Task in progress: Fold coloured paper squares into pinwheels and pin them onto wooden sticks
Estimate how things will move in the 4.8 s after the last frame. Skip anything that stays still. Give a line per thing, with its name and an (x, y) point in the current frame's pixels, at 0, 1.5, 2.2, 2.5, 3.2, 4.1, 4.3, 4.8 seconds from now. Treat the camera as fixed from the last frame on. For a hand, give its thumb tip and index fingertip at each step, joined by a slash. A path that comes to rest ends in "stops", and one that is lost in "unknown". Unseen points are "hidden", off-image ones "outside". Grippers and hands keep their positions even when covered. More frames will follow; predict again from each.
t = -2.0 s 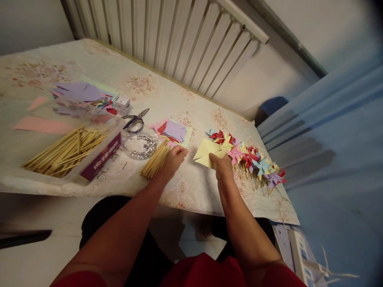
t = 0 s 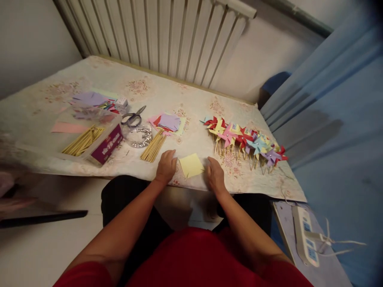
left hand: (176, 158)/(178, 152) (189, 175)/(191, 163) (189, 175)/(192, 163) (190, 175)/(193, 164) (189, 175)/(192, 165) (182, 172)/(183, 162) (181, 171)/(181, 162) (179, 171)/(181, 159)
right hand: (208, 165)/(206, 158) (191, 182)/(193, 169) (193, 175)/(194, 162) (188, 172)/(189, 161) (191, 164)/(191, 156) (198, 179)/(198, 168) stops

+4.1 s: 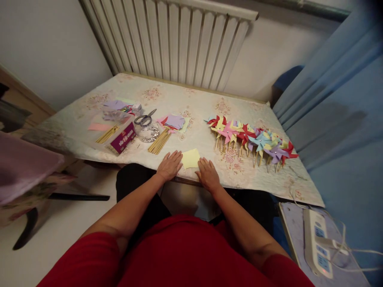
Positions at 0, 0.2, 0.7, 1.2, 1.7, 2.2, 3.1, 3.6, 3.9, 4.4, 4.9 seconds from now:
right hand: (196, 171)/(197, 162) (197, 172)/(198, 162) (198, 173)/(199, 163) (197, 173)/(199, 163) (186, 177)/(186, 166) (185, 179)/(187, 165) (185, 180)/(185, 166) (185, 181)/(184, 168) (185, 181)/(182, 168) (189, 187)/(183, 176) (207, 168)/(206, 161)

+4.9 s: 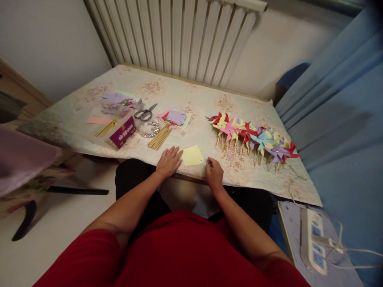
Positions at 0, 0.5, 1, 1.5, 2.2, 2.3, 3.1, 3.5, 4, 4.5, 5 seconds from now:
yellow slit paper square: (192, 156) (191, 156) (191, 156) (196, 150) (195, 144) (194, 142) (193, 139) stops
left hand: (181, 160)/(183, 151) (181, 160)/(181, 149) (180, 160)/(182, 149) (179, 152)/(180, 144) (189, 142)/(189, 142) (188, 142)/(188, 141) (187, 143)/(188, 141) (186, 141)/(189, 140) (187, 143)/(191, 142) (188, 147)/(193, 144) (191, 147)/(193, 144)
right hand: (208, 165)/(207, 158) (202, 154)/(203, 154) (199, 156)/(199, 155) (203, 150)/(204, 150) (205, 146)/(206, 146) (204, 145)/(206, 146) (202, 142)/(204, 143) (198, 139)/(200, 139) stops

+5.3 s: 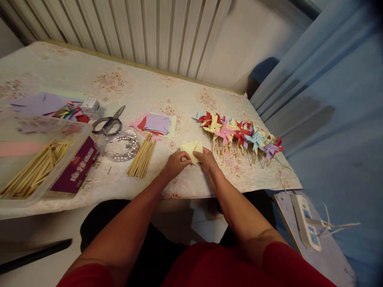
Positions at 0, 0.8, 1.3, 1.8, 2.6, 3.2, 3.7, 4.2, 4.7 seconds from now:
left hand: (190, 161)/(189, 161) (179, 159)/(186, 156) (184, 159)/(185, 158) (186, 156)/(183, 157) (184, 156)/(183, 156) (184, 157)/(183, 157) (189, 157)/(186, 155) (187, 157)/(186, 152) (186, 157)/(186, 152)

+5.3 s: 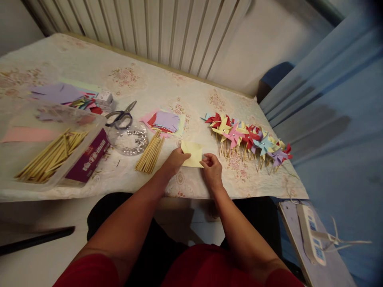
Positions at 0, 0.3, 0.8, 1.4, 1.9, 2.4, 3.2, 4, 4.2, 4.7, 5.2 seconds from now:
yellow slit paper square: (193, 155) (193, 154) (192, 154) (193, 153) (194, 153) (194, 153) (198, 162) (200, 155) (196, 155) stops
left hand: (193, 156)/(195, 151) (193, 156)/(195, 151) (193, 157)/(197, 151) (195, 158)/(198, 152) (195, 158)/(197, 154) (194, 159)/(197, 154) (196, 167)/(201, 164) (195, 152)/(197, 155) (197, 156)/(197, 153) (196, 156)/(196, 151) (196, 154)/(197, 150)
right hand: (202, 161)/(204, 156) (200, 165)/(196, 162) (197, 163)/(194, 161) (197, 160)/(197, 162) (198, 160)/(198, 162) (197, 160)/(197, 162) (199, 165)/(199, 164) (200, 154)/(199, 152) (198, 154)/(197, 151) (195, 155)/(194, 151) (194, 154)/(194, 151)

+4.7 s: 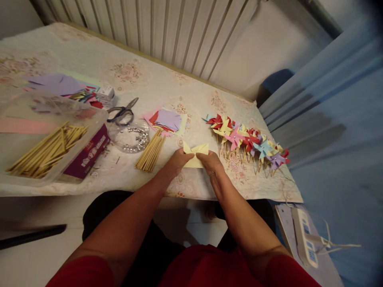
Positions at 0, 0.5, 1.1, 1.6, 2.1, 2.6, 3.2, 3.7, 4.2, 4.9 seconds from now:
right hand: (196, 155)/(195, 151) (196, 154)/(195, 151) (202, 158)/(203, 154) (204, 163)/(199, 161) (199, 157)/(199, 164) (199, 156)/(200, 161) (199, 158)/(200, 162) (198, 157)/(199, 162) (198, 156)/(198, 161) (207, 155)/(206, 155)

